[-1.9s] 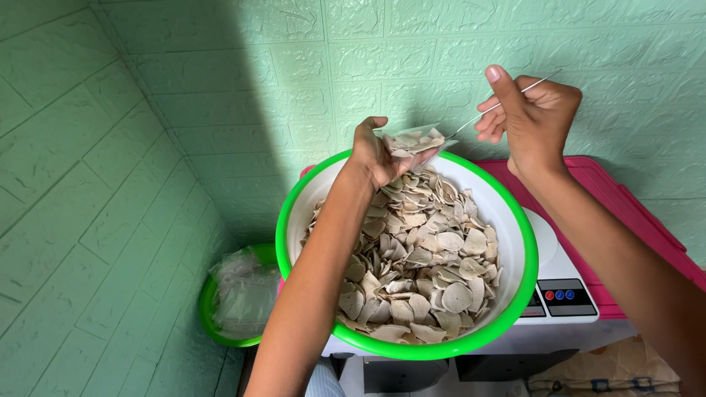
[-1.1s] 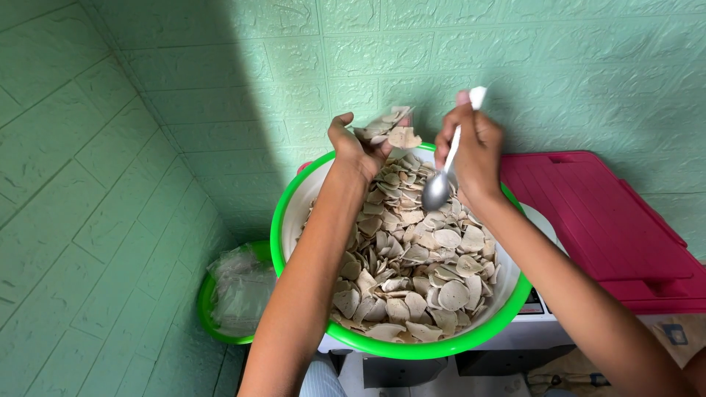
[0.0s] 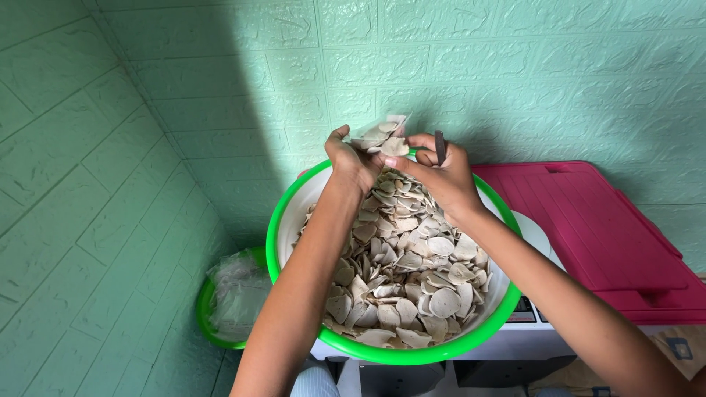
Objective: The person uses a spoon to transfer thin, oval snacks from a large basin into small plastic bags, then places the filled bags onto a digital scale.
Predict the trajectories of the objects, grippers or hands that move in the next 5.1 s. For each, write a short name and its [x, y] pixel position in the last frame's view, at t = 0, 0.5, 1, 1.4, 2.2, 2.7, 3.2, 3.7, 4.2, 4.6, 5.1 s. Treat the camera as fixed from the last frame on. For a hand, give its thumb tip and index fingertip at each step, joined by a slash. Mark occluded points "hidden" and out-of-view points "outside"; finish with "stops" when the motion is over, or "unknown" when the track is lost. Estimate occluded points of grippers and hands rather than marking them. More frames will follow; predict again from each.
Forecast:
metal spoon: [441, 160] [445, 158] [467, 157] [478, 160] [473, 156] [474, 161] [469, 159] [472, 158] [465, 158] [470, 151] [453, 201]
small clear plastic bag of snacks: [381, 139] [386, 135] [408, 116] [432, 141] [426, 118] [417, 119] [415, 118] [428, 127] [419, 125] [422, 114] [401, 106]
left hand: [348, 126]/[372, 131] [351, 117]/[381, 121] [382, 117]/[389, 114] [425, 150]/[416, 125] [424, 139]/[413, 114] [416, 139]/[406, 115] [424, 133]/[416, 113] [433, 123]/[429, 107] [418, 115]/[408, 101] [435, 137]/[422, 102] [402, 104]/[396, 90]
right hand: [387, 165]/[396, 147] [391, 153]/[404, 154] [431, 124]/[429, 124] [465, 112]/[458, 108] [437, 120]/[443, 148] [423, 128]/[435, 151] [422, 137]/[432, 139] [440, 117]/[441, 129] [414, 141]/[425, 140] [420, 126]/[431, 155] [432, 151]/[420, 147]

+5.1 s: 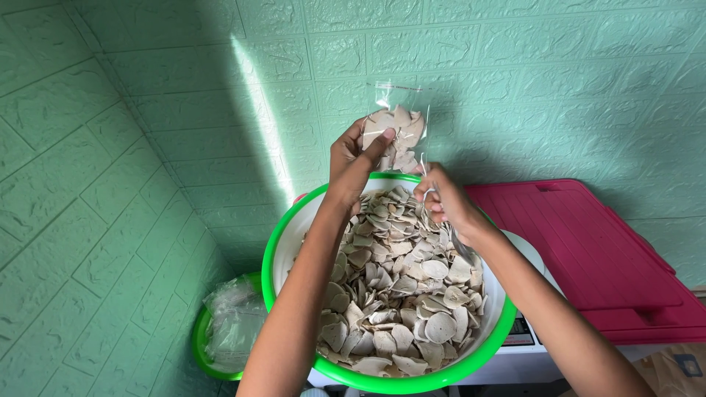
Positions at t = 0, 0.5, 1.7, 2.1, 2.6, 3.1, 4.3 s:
metal spoon: [447, 221] [456, 256] stops
small clear plastic bag of snacks: [394, 132] [410, 147] [420, 158] [417, 152] [422, 158] [428, 166] [516, 254]
left hand: [394, 131]/[389, 118] [407, 148]/[398, 118] [419, 148]/[416, 133] [421, 157]/[410, 130] [417, 150]/[407, 122] [414, 138]/[410, 119] [387, 137]/[407, 135]
right hand: [425, 173]/[414, 170] [419, 163]/[419, 147] [424, 160]/[424, 144] [417, 161]/[423, 153] [440, 145]/[436, 145] [444, 143]/[439, 135] [535, 222]/[530, 217]

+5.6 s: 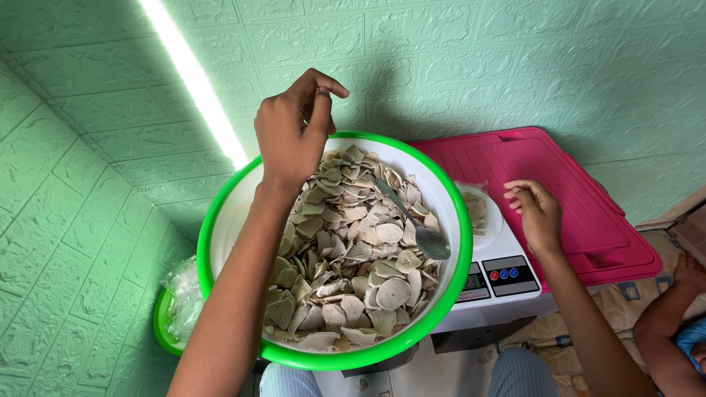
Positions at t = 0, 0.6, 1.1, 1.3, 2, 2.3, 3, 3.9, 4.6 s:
metal spoon: [411, 218] [411, 218] [411, 218] [411, 218] [411, 218] [411, 218] [416, 223] [413, 209] [407, 239]
small clear plastic bag of snacks: [474, 210] [474, 210] [474, 210] [477, 210] [512, 164] [443, 168] [377, 119] [361, 116] [366, 120]
left hand: [320, 90]/[344, 97] [322, 92]/[345, 98] [327, 96]/[350, 103] [328, 95]/[351, 102] [375, 121]/[389, 129] [423, 160]/[427, 167] [378, 114]/[383, 121] [365, 109]/[369, 118] [365, 112]/[369, 120]
right hand: [520, 189]/[508, 186] [502, 188]/[496, 181] [492, 190]/[495, 188] [485, 192]/[490, 187] [546, 151]/[544, 153] [480, 143]/[480, 144] [398, 202]/[403, 202] [399, 175]/[395, 192] [402, 213]/[394, 225]

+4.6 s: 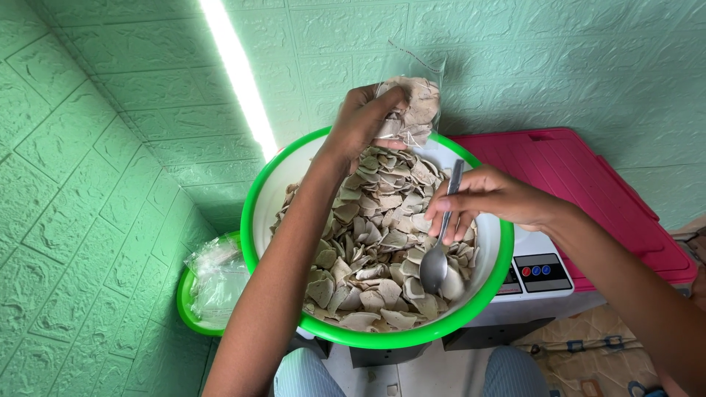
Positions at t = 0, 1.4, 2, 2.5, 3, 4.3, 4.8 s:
metal spoon: [443, 228] [436, 244] [471, 190] [522, 107] [508, 82] [479, 266] [475, 251]
small clear plastic bag of snacks: [409, 108] [406, 114] [416, 149] [439, 184] [440, 175] [389, 99] [390, 102]
left hand: [408, 101]/[409, 110] [406, 105]/[405, 119] [421, 142]/[416, 149] [430, 180]/[434, 180] [437, 174]/[447, 169] [397, 93]/[401, 86] [399, 95]/[401, 94]
right hand: [440, 202]/[429, 215] [422, 223]/[427, 247] [475, 157]/[468, 182] [533, 72]/[522, 94] [506, 54]/[498, 84] [494, 219]/[476, 274] [478, 201]/[474, 253]

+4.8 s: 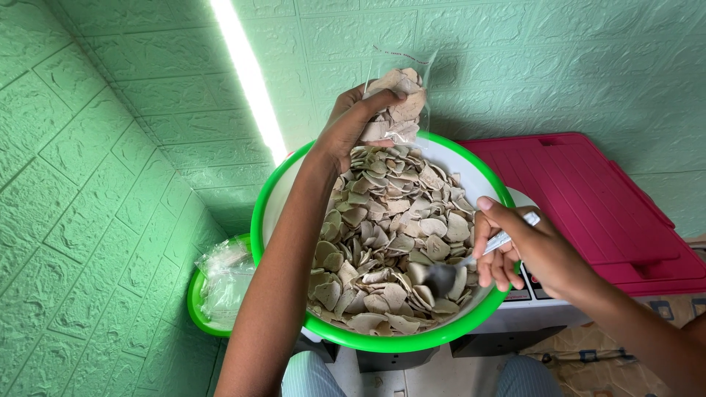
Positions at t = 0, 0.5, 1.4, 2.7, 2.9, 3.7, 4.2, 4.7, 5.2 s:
metal spoon: [480, 251] [483, 260] [505, 181] [500, 102] [532, 96] [553, 166] [590, 178] [608, 184] [611, 188]
small clear plastic bag of snacks: [395, 103] [394, 103] [412, 136] [447, 154] [465, 142] [533, 203] [555, 206] stops
left hand: [404, 96]/[406, 95] [405, 94]/[408, 93] [423, 139]/[431, 130] [465, 160]/[454, 123] [475, 155]/[459, 119] [429, 116]/[432, 104] [427, 113]/[433, 105] [417, 116]/[428, 109] [408, 114]/[423, 112]
right hand: [484, 202]/[480, 254] [496, 245]/[477, 252] [531, 177]/[507, 177] [465, 144]/[496, 141] [488, 142]/[507, 132] [524, 201]/[548, 196] [587, 194]/[576, 206] [612, 203]/[593, 215] [612, 211]/[600, 214]

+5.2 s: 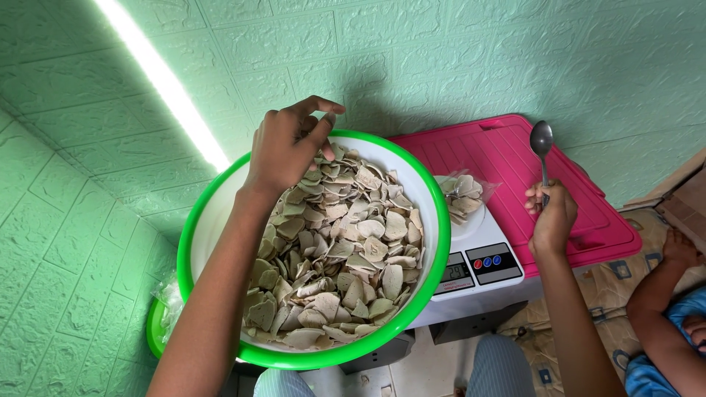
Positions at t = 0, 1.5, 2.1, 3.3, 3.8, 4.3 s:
metal spoon: [544, 168] [528, 173] [524, 167] [381, 183] [366, 191] [358, 192]
left hand: [324, 120]/[342, 116] [308, 133]/[300, 116] [215, 103]/[190, 93] [302, 118]/[312, 118] stops
right hand: [548, 189]/[537, 193] [533, 192]/[521, 194] [533, 186]/[519, 178] [391, 179]/[389, 178] [376, 188]/[375, 184] [370, 186]/[370, 183]

